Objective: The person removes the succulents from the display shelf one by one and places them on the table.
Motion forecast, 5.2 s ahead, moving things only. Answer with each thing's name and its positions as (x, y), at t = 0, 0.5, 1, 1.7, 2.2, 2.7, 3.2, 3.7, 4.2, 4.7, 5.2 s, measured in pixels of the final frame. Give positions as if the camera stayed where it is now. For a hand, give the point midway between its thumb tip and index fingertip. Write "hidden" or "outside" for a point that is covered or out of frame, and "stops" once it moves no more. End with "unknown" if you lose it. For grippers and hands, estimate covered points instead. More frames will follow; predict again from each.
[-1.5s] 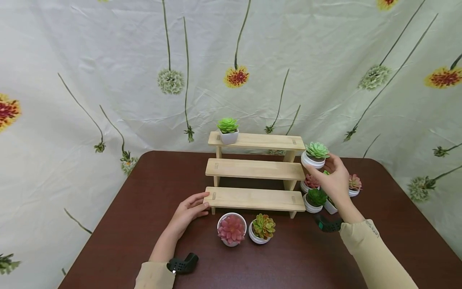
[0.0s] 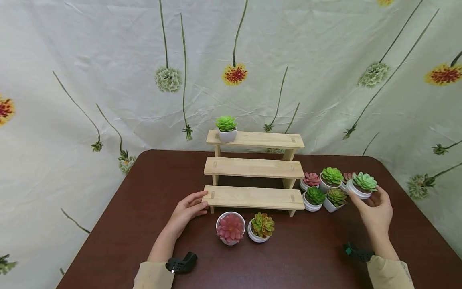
pale green succulent in round white pot: (362, 186) (366, 196) (363, 201) (360, 201) stops
right hand: (353, 187) (356, 197) (353, 202) (351, 202) (355, 192) (352, 178) (335, 163) (317, 154) (295, 146) (273, 138) (255, 134)

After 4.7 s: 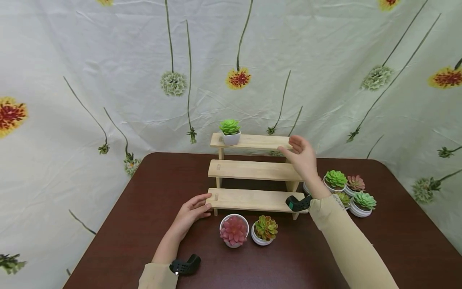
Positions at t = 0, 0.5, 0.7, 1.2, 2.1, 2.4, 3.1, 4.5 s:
bright green succulent in square white pot: (230, 132) (230, 132) (230, 132) (230, 132) (230, 132) (230, 132) (231, 132) (268, 149)
right hand: (276, 141) (259, 137) (252, 136) (237, 135) (224, 134) (223, 132) (222, 131) (256, 149)

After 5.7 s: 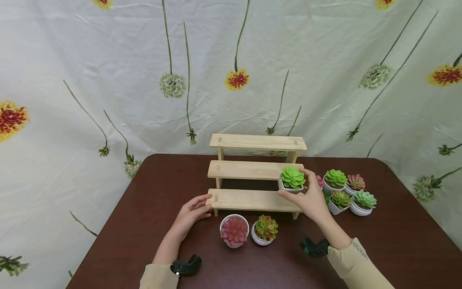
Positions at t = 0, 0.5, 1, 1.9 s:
bright green succulent in square white pot: (292, 180) (297, 197) (297, 214) (292, 226)
right hand: (280, 179) (285, 194) (284, 213) (280, 225)

